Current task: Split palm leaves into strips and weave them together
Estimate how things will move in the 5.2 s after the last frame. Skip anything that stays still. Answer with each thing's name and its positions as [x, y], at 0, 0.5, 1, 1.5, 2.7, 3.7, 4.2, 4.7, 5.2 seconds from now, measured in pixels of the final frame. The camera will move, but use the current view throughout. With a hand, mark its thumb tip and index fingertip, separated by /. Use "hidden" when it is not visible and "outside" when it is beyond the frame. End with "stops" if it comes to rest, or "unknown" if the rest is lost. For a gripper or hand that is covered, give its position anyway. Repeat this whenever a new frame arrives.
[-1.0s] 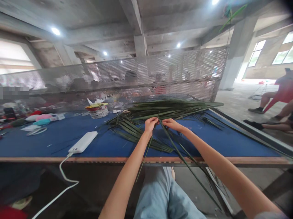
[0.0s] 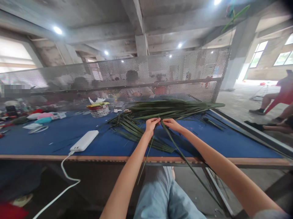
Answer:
left hand: [162, 118]/[160, 119] [163, 120]/[162, 120] [165, 120]/[165, 120] [162, 118]/[162, 118] [161, 116]/[160, 119] [160, 119]/[160, 120] [163, 122]/[164, 122] [162, 117]/[161, 122] [166, 120]/[165, 123]
right hand: [162, 122]/[164, 126] [163, 118]/[163, 124] [164, 118]/[163, 119] [162, 119]/[162, 123] [162, 121]/[162, 123] [163, 122]/[160, 120] [162, 120]/[165, 121] stops

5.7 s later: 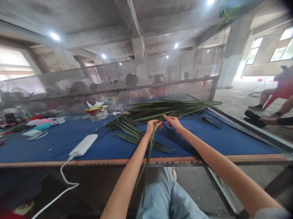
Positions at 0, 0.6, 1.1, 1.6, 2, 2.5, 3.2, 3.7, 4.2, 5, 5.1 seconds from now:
left hand: [163, 122]/[163, 125] [157, 123]/[161, 123] [157, 123]/[161, 124] [157, 123]/[160, 124] [160, 124]/[163, 123] [163, 123]/[163, 124] [162, 124]/[162, 125] [163, 124]/[163, 126] [161, 122]/[162, 123] stops
right hand: [162, 115]/[166, 123] [160, 123]/[163, 124] [160, 123]/[163, 125] [159, 123]/[163, 126] [160, 121]/[161, 123] [162, 121]/[162, 124] [162, 120]/[164, 122] stops

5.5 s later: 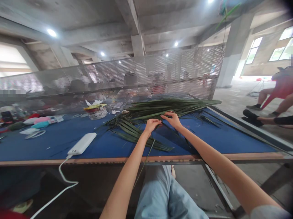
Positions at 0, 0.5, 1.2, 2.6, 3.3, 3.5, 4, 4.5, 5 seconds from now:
left hand: [162, 121]/[162, 122] [162, 121]/[163, 122] [163, 123]/[163, 125] [158, 118]/[158, 119] [160, 119]/[161, 121] [161, 119]/[161, 120] [160, 119]/[160, 120] [157, 117]/[157, 119] [160, 118]/[160, 121]
right hand: [162, 116]/[163, 117] [160, 117]/[163, 121] [169, 107]/[167, 109] [165, 113]/[163, 114] [160, 118]/[161, 119] [160, 117]/[161, 120] [160, 120]/[164, 125] [158, 127]/[161, 133] [158, 122]/[159, 128]

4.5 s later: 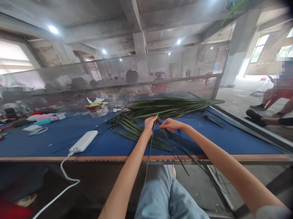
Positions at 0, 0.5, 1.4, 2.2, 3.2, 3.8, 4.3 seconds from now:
right hand: [159, 126]/[163, 132] [159, 120]/[160, 126] [160, 119]/[161, 125] [160, 120]/[163, 127] [160, 119]/[160, 128] [161, 121]/[161, 121] [162, 119]/[162, 119]

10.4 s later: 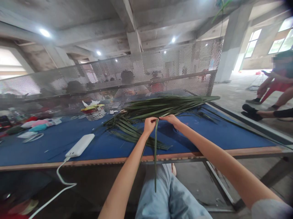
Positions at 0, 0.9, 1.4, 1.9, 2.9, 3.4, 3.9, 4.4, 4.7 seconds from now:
split green palm leaf weaving: [157, 120] [156, 120] [156, 119] [160, 119] [162, 124] [162, 124] [164, 130] [161, 124] [162, 123]
left hand: [159, 120]/[160, 121] [159, 118]/[158, 121] [156, 119]/[157, 119] [158, 120]/[161, 121] [162, 123]/[162, 123] [162, 122]/[162, 122] [166, 127]/[165, 129] [162, 122]/[162, 122] [162, 122]/[162, 124]
right hand: [159, 117]/[160, 119] [158, 115]/[160, 119] [158, 115]/[159, 119] [159, 116]/[163, 120] [167, 106]/[166, 108] [170, 103]/[169, 106] [169, 104]/[165, 108] [174, 101]/[163, 105] [168, 111]/[161, 108]

